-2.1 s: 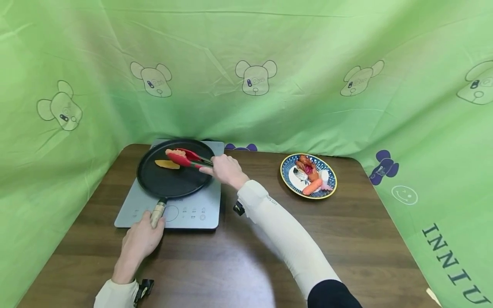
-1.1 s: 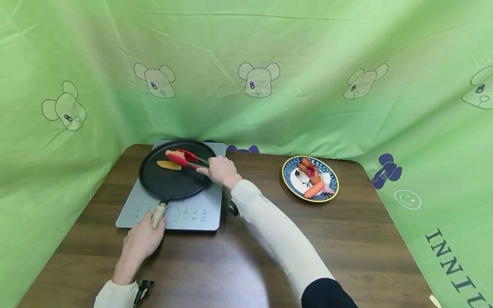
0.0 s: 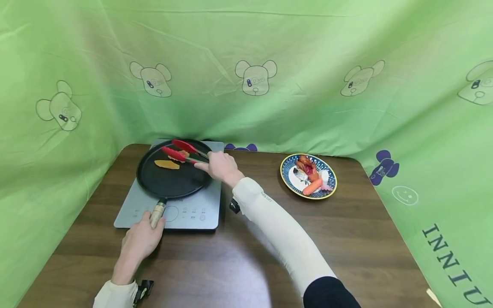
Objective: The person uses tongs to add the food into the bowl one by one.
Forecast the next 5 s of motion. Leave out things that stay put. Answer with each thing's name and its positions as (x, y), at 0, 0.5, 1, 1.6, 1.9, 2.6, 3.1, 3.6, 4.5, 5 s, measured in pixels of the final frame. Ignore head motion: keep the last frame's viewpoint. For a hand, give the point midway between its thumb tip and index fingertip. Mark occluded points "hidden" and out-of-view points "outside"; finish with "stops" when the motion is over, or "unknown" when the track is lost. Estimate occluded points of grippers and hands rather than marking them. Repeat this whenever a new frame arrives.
red-tipped metal tongs: (190, 156) (216, 150) (241, 152) (276, 151) (291, 154) (311, 165) (314, 168) (316, 168) stops
right hand: (207, 164) (232, 162) (255, 163) (288, 164) (301, 167) (323, 176) (328, 178) (330, 177) stops

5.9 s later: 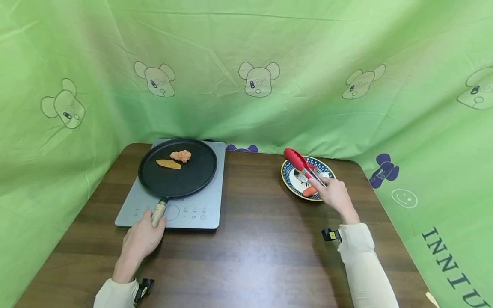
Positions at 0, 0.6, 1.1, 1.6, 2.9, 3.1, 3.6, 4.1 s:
red-tipped metal tongs: (305, 169) (290, 166) (273, 164) (253, 163) (214, 171) (210, 170) (205, 171) (197, 176)
right hand: (318, 183) (301, 178) (287, 181) (266, 175) (230, 185) (227, 185) (221, 184) (214, 188)

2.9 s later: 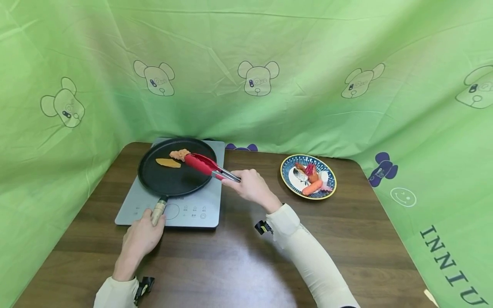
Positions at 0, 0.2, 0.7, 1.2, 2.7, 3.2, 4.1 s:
red-tipped metal tongs: (213, 169) (210, 169) (204, 170) (196, 175) (182, 173) (180, 173) (184, 168)
right hand: (230, 184) (227, 184) (221, 183) (214, 187) (199, 184) (196, 183) (201, 178)

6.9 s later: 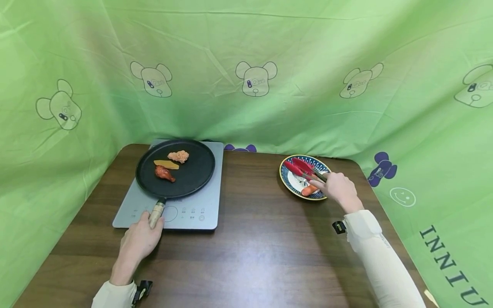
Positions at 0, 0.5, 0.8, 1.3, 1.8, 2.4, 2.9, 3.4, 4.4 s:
red-tipped metal tongs: (307, 172) (312, 177) (311, 179) (311, 181) (312, 181) (313, 180) (314, 178) (314, 177) (294, 174)
grey-white oyster: (300, 176) (300, 176) (300, 176) (300, 176) (299, 174) (299, 172) (301, 167) (299, 164) (277, 160)
right hand: (323, 181) (329, 190) (328, 192) (328, 194) (328, 196) (328, 193) (331, 189) (331, 187) (308, 185)

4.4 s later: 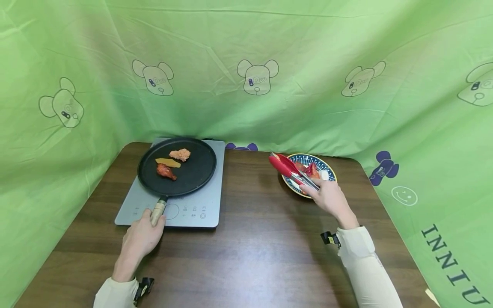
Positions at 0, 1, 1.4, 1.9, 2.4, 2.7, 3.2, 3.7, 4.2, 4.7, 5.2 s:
red-tipped metal tongs: (295, 173) (262, 168) (246, 168) (232, 173) (222, 171) (220, 170) (218, 168) (215, 166) (212, 165) (211, 162) (212, 159)
grey-white oyster: (278, 158) (241, 151) (225, 153) (210, 159) (201, 160) (198, 158) (197, 158) (195, 156) (193, 154) (193, 152) (196, 150)
right hand: (309, 184) (275, 180) (261, 181) (249, 187) (239, 186) (237, 183) (233, 179) (230, 176) (226, 172) (225, 169) (226, 165)

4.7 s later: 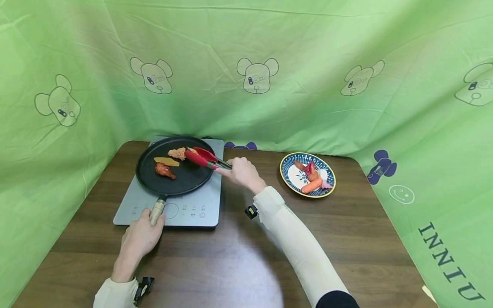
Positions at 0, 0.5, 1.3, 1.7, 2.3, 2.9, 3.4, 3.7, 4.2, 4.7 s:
red-tipped metal tongs: (210, 161) (211, 158) (210, 156) (211, 158) (210, 154) (225, 152) (253, 153) (273, 151) (297, 158) (308, 169)
right hand: (224, 168) (225, 164) (224, 165) (225, 168) (224, 163) (240, 163) (268, 166) (287, 165) (312, 172) (323, 179)

